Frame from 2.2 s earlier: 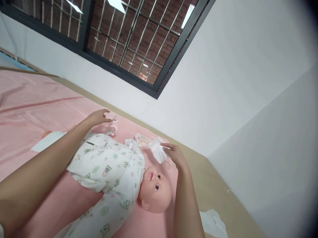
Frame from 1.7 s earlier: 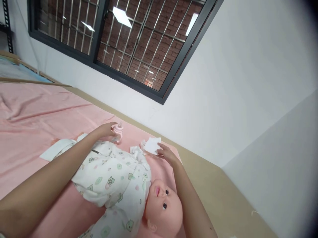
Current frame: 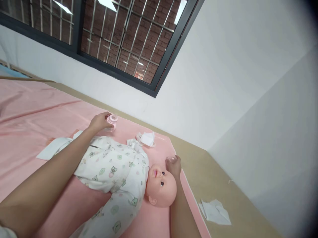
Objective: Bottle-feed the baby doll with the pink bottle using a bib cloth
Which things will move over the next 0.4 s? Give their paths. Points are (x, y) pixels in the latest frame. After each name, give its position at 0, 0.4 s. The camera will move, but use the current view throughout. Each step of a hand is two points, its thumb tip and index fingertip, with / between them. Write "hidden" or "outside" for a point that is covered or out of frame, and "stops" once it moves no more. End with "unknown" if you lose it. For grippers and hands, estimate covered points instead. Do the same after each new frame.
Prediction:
pink baby bottle: (111, 123) (133, 123)
clear bottle cap: (172, 159) (185, 137)
left hand: (113, 126)/(113, 117) (136, 128)/(135, 116)
right hand: (168, 158)/(175, 155) (182, 137)/(189, 131)

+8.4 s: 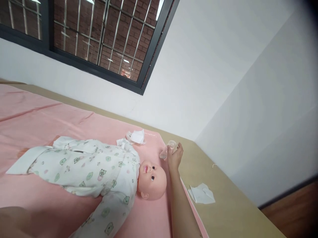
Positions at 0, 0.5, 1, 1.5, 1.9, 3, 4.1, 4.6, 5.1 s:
pink baby bottle: (167, 151) (166, 148) (147, 135) (134, 139) (132, 141) (117, 129) (98, 127) (98, 128) (96, 126)
clear bottle cap: (172, 145) (174, 143) (163, 131) (146, 136) (145, 139) (169, 142) (168, 156) (168, 156) hidden
right hand: (170, 146)/(178, 142) (169, 143)/(176, 141) (152, 135)/(160, 127) (131, 143)/(143, 132) (133, 142)/(143, 128) (164, 141)/(171, 135) (165, 152)/(171, 151) stops

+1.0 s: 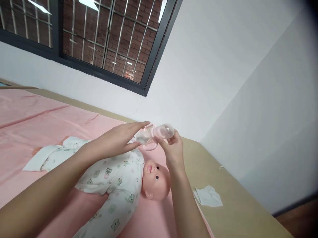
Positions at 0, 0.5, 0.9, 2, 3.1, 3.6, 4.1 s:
pink baby bottle: (152, 135) (138, 139) (136, 141) (121, 129) (104, 128) stops
clear bottle cap: (167, 131) (151, 136) (149, 139) (173, 142) (172, 157) (173, 157) hidden
left hand: (142, 143)/(151, 124) (132, 147)/(147, 125) (128, 148)/(142, 132) (124, 137)/(122, 129) (103, 130)/(101, 124) (104, 132)/(101, 126) (102, 128)/(97, 120)
right hand: (156, 135)/(164, 127) (136, 143)/(147, 131) (138, 141)/(147, 128) (168, 142)/(175, 135) (170, 153)/(176, 152) stops

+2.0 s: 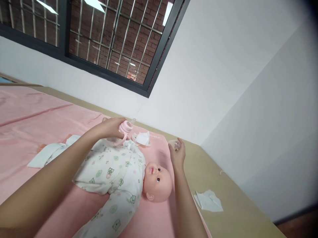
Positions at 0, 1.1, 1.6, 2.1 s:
pink baby bottle: (124, 130) (106, 128) stops
clear bottle cap: (174, 145) (173, 159) (173, 159) hidden
left hand: (127, 138)/(125, 130) (106, 130)/(104, 124) (106, 132)/(104, 126) (105, 128)/(100, 120)
right hand: (170, 144)/(177, 138) (171, 156)/(177, 155) stops

